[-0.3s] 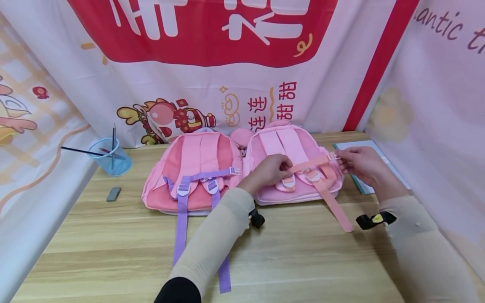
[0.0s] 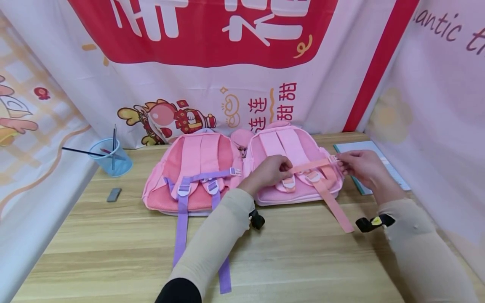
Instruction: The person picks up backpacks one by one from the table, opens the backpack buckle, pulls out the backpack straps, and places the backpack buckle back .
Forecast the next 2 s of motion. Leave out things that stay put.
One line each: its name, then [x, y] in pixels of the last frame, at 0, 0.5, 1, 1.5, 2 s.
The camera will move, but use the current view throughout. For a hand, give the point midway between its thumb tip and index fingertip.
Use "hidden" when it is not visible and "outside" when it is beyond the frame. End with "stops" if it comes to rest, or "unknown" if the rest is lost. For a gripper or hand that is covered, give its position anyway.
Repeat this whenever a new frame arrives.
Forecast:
left hand: [288, 172] [288, 172] [288, 172] [288, 169] [280, 158]
right hand: [332, 155] [332, 163] [331, 168] [332, 165] [338, 155]

